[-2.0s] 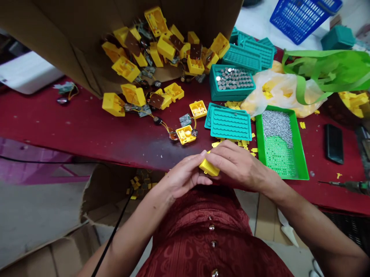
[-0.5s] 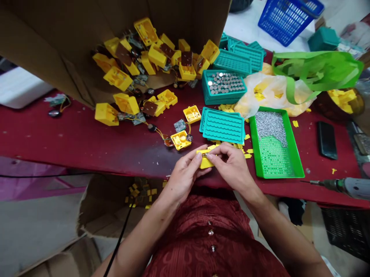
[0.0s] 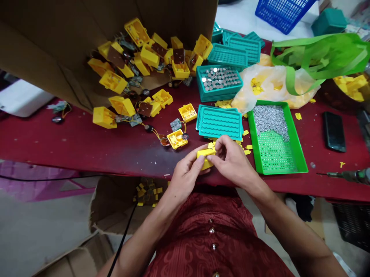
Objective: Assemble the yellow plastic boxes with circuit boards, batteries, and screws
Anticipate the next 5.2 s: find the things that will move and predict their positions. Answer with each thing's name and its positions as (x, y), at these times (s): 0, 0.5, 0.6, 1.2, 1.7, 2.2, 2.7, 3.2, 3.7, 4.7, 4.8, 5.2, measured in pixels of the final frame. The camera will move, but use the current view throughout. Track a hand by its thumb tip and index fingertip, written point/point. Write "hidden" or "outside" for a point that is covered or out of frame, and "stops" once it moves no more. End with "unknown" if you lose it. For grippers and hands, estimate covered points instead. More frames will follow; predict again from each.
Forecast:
yellow plastic box: (205, 158) (202, 158) (206, 160) (211, 159) (202, 158) (195, 155) (194, 154) (197, 160) (203, 158) (205, 161) (206, 162) (208, 162)
empty teal battery tray: (220, 123) (220, 123) (220, 123) (220, 123) (220, 123) (244, 61) (233, 53) stops
small yellow battery cover: hidden hidden hidden hidden hidden hidden hidden hidden (218, 149) (207, 159) (207, 160) (211, 159)
left hand: (208, 155)/(212, 147) (210, 158)/(211, 149) (212, 158)/(213, 150) (218, 158)/(216, 150) (210, 156)/(209, 148) (202, 153)/(201, 145) (200, 152)/(200, 145) (200, 157)/(201, 149) (207, 156)/(205, 147) (210, 166)/(210, 147) (210, 166)/(209, 147) (212, 162)/(213, 150)
right hand: (209, 156)/(214, 153) (223, 149)/(226, 151) (223, 153)/(221, 154) (225, 158)/(219, 160) (219, 146)/(218, 146) (250, 82)/(248, 86) (226, 132)/(224, 134) (220, 143)/(216, 144) (222, 147)/(220, 147) (210, 160)/(213, 161) (211, 160)/(214, 161) (213, 161)/(216, 163)

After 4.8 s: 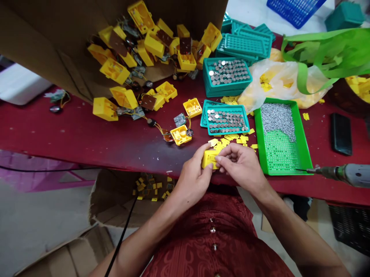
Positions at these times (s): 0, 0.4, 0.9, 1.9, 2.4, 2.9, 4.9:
yellow plastic box: (210, 159) (213, 159) (218, 167) (237, 165) (244, 163) (242, 161) (250, 180)
gray electric screwdriver: (353, 175) (353, 175) (353, 175) outside outside outside outside
small yellow battery cover: (212, 158) (215, 157) (220, 161) (237, 161) (244, 159) (242, 157) (250, 175)
left hand: (215, 164)/(214, 144) (217, 160)/(218, 148) (222, 165)/(222, 157) (248, 171)/(236, 155) (257, 167)/(244, 155) (254, 165)/(242, 153) (259, 184)/(256, 172)
right hand: (216, 158)/(219, 159) (218, 159)/(221, 161) (220, 163)/(218, 160) outside (362, 162)/(369, 150) (331, 155)/(339, 142) outside/(357, 159)

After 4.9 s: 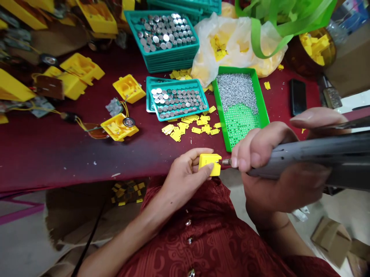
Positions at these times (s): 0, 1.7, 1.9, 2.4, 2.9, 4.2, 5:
yellow plastic box: (129, 88) (129, 88) (130, 90) (73, 30) (91, 157) (146, 179) (158, 171)
small circuit board with wired buzzer: (114, 107) (114, 107) (116, 115) (120, 138) (125, 163) (148, 155) (166, 150)
gray electric screwdriver: (312, 158) hidden hidden hidden (280, 173) stops
left hand: (218, 166)/(217, 154) (56, 125)/(82, 125) (106, 81)/(110, 72) (72, 33)/(70, 17) (51, 137)/(96, 135) (121, 182)/(147, 171) (151, 181)/(154, 150)

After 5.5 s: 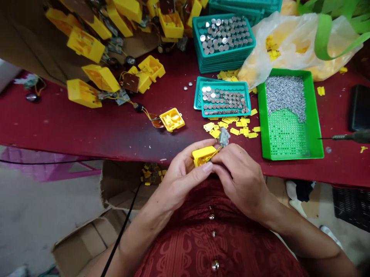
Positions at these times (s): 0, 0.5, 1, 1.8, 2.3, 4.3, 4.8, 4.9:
yellow plastic box: (204, 157) (203, 160) (200, 163) (187, 163) (193, 168) (205, 154) (242, 154) (242, 153)
small circuit board with wired buzzer: (224, 137) (222, 146) (219, 150) (187, 174) (184, 190) (206, 154) (239, 154) (238, 153)
left hand: (213, 165)/(214, 143) (216, 160)/(205, 146) (212, 167)/(206, 154) (186, 157)/(193, 150) (200, 171)/(202, 151) (210, 151)/(211, 138) (245, 152)/(237, 139) (245, 149)/(238, 138)
right hand: (216, 162)/(212, 166) (240, 153)/(235, 144) (219, 144)/(220, 144) (199, 173)/(190, 175) (203, 192)/(190, 196) unknown

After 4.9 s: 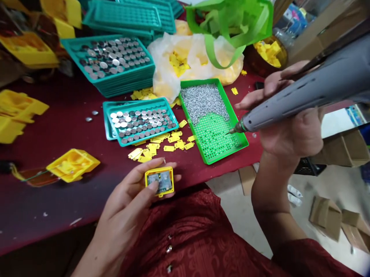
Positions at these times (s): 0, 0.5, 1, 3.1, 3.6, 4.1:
yellow plastic box: (160, 182) (166, 176) (166, 175) (194, 190) (169, 194) (95, 220)
small circuit board with wired buzzer: (160, 182) (167, 176) (167, 175) (196, 191) (172, 197) (84, 221)
gray electric screwdriver: (309, 92) (287, 130) (283, 131) hidden (263, 163) (236, 170)
left hand: (165, 175)/(164, 161) (172, 168)/(169, 158) (172, 168)/(169, 157) (194, 190)/(205, 173) (173, 193)/(181, 179) (92, 219)/(115, 188)
right hand: (256, 114)/(236, 98) (236, 140)/(227, 120) (250, 143)/(240, 114) unknown

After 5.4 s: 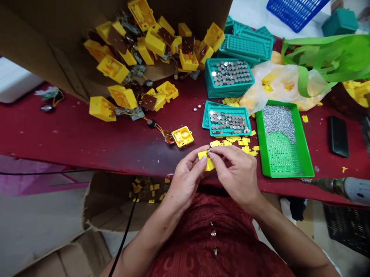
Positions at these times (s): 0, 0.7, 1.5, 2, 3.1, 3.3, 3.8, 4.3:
small yellow battery cover: hidden hidden hidden hidden hidden (214, 145) (229, 148) (221, 160)
left hand: (212, 156)/(213, 148) (209, 157)/(215, 149) (209, 159)/(205, 146) (216, 164)/(211, 148) (215, 165)/(212, 153) (207, 161)/(204, 148) (213, 160)/(209, 148) (221, 163)/(212, 148)
right hand: (212, 152)/(205, 152) (223, 147)/(226, 150) (211, 152)/(210, 154) (215, 160)/(217, 162) (221, 156)/(218, 160) (218, 144)/(212, 144) (229, 149)/(225, 145) (227, 160)/(223, 158)

